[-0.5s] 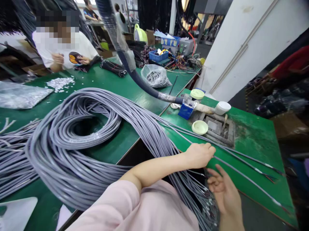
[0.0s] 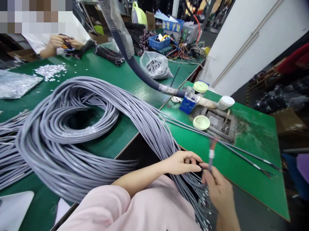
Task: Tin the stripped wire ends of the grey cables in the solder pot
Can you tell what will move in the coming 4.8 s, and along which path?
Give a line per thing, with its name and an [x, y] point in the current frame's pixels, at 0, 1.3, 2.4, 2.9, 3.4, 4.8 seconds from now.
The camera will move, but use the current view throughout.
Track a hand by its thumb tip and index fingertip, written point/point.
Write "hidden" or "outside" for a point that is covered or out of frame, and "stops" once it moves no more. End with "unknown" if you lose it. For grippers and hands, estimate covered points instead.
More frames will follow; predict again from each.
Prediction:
grey cable with stripped wire ends: [210, 167] [199, 166] [209, 172] [217, 163] [215, 153] [213, 150]
left hand: [203, 170]/[202, 163] [193, 140]/[189, 143] [211, 154]/[203, 156] [200, 145]/[198, 145] [189, 143]/[189, 143] [189, 143]/[189, 143]
right hand: [205, 171]/[201, 171] [198, 164]/[191, 172] [210, 160]/[208, 156] [216, 134]/[214, 139] [203, 121]/[204, 125] [221, 121]/[221, 122]

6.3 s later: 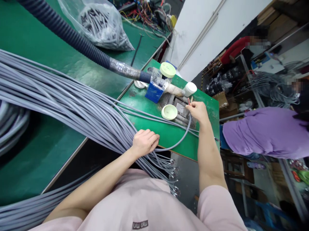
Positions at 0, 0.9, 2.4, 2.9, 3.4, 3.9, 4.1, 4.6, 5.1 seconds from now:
grey cable with stripped wire ends: [184, 135] [180, 134] [179, 169] [179, 159] [171, 175] [166, 176] [168, 175] [173, 175] [200, 163]
left hand: [158, 138]/[158, 137] [158, 138]/[158, 137] [177, 150]/[174, 150] [179, 156]/[182, 158] [181, 159]/[176, 162] [175, 157]/[171, 160] [177, 157]/[172, 160] [173, 148]/[173, 151] [164, 144]/[167, 142]
right hand: [187, 106]/[188, 111] [186, 110]/[186, 111] [175, 150]/[173, 155] [175, 158]/[171, 167] [175, 147]/[175, 149] [186, 142]/[182, 147] [176, 146]/[174, 152] [181, 156]/[176, 151] [197, 133]/[195, 126]

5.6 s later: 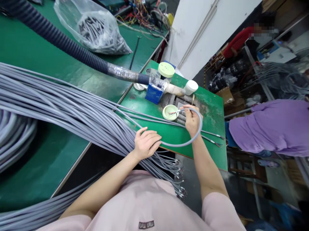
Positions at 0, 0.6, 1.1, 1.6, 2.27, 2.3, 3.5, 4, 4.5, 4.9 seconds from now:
grey cable with stripped wire ends: [188, 143] [186, 142] [190, 136] [186, 130] [197, 156] [197, 159] [172, 173] [176, 187] stops
left hand: [160, 141]/[162, 139] [159, 140]/[161, 139] [160, 140]/[162, 134] [160, 141]/[163, 134] [160, 140]/[162, 134] [160, 139]/[162, 134] [174, 161]/[171, 168] [176, 163]/[172, 167] [174, 159]/[169, 162] [175, 158]/[170, 162]
right hand: [186, 109]/[183, 107] [181, 109]/[178, 108] [199, 102]/[195, 100] [194, 101]/[192, 100] [196, 125]/[193, 118] [192, 131]/[190, 124] [176, 183]/[168, 183] [173, 171]/[169, 179] [173, 171]/[169, 179] [175, 170]/[170, 178]

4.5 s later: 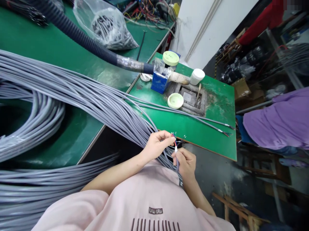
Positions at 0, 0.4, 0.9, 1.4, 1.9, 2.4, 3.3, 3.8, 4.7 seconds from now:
grey cable with stripped wire ends: [178, 164] [178, 163] [178, 162] [182, 160] [182, 159] [182, 159] [193, 146] [193, 131] [197, 127]
left hand: [177, 138]/[172, 142] [177, 137]/[173, 142] [177, 136]/[174, 141] [177, 138]/[175, 142] [178, 137]/[176, 139] [179, 136]/[175, 139] [169, 124]/[168, 124] [165, 123]/[165, 122] [164, 123]/[166, 121]
right hand: [176, 151]/[172, 158] [178, 150]/[173, 157] [178, 149]/[173, 155] [179, 140]/[178, 143] [177, 140]/[178, 146] [178, 139]/[177, 143] [184, 115]/[186, 119] [179, 100]/[182, 102] [194, 96]/[197, 97]

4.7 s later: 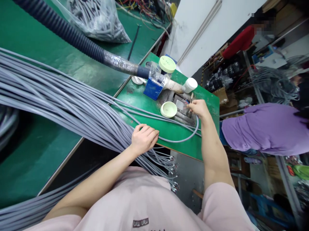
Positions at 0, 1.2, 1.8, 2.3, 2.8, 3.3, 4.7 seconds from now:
grey cable with stripped wire ends: [188, 138] [192, 145] [187, 174] [180, 182] [180, 183] [179, 181] [178, 180]
left hand: [158, 134]/[159, 132] [157, 134]/[160, 132] [172, 154]/[171, 148] [175, 153]/[171, 153] [178, 155]/[172, 157] [176, 154]/[171, 155] [174, 153]/[170, 153]
right hand: [188, 107]/[191, 109] [191, 111]/[195, 115] [181, 149]/[181, 154] [172, 157]/[174, 162] stops

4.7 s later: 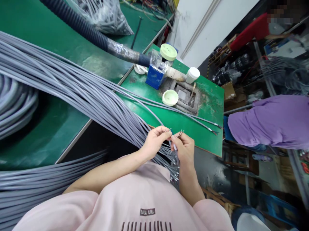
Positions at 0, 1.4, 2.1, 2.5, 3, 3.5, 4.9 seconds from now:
grey cable with stripped wire ends: [177, 157] [177, 157] [179, 156] [180, 157] [192, 144] [190, 142] [187, 124]
left hand: [173, 133]/[170, 134] [172, 132]/[169, 134] [173, 132]/[171, 132] [175, 132]/[172, 132] [182, 132]/[179, 134] [176, 121]/[173, 114] [163, 123]/[166, 113]
right hand: [172, 135]/[172, 142] [172, 134]/[172, 141] [173, 135]/[174, 143] [172, 138]/[174, 140] [181, 137]/[181, 130] [188, 110]/[188, 116] [187, 93]/[188, 96]

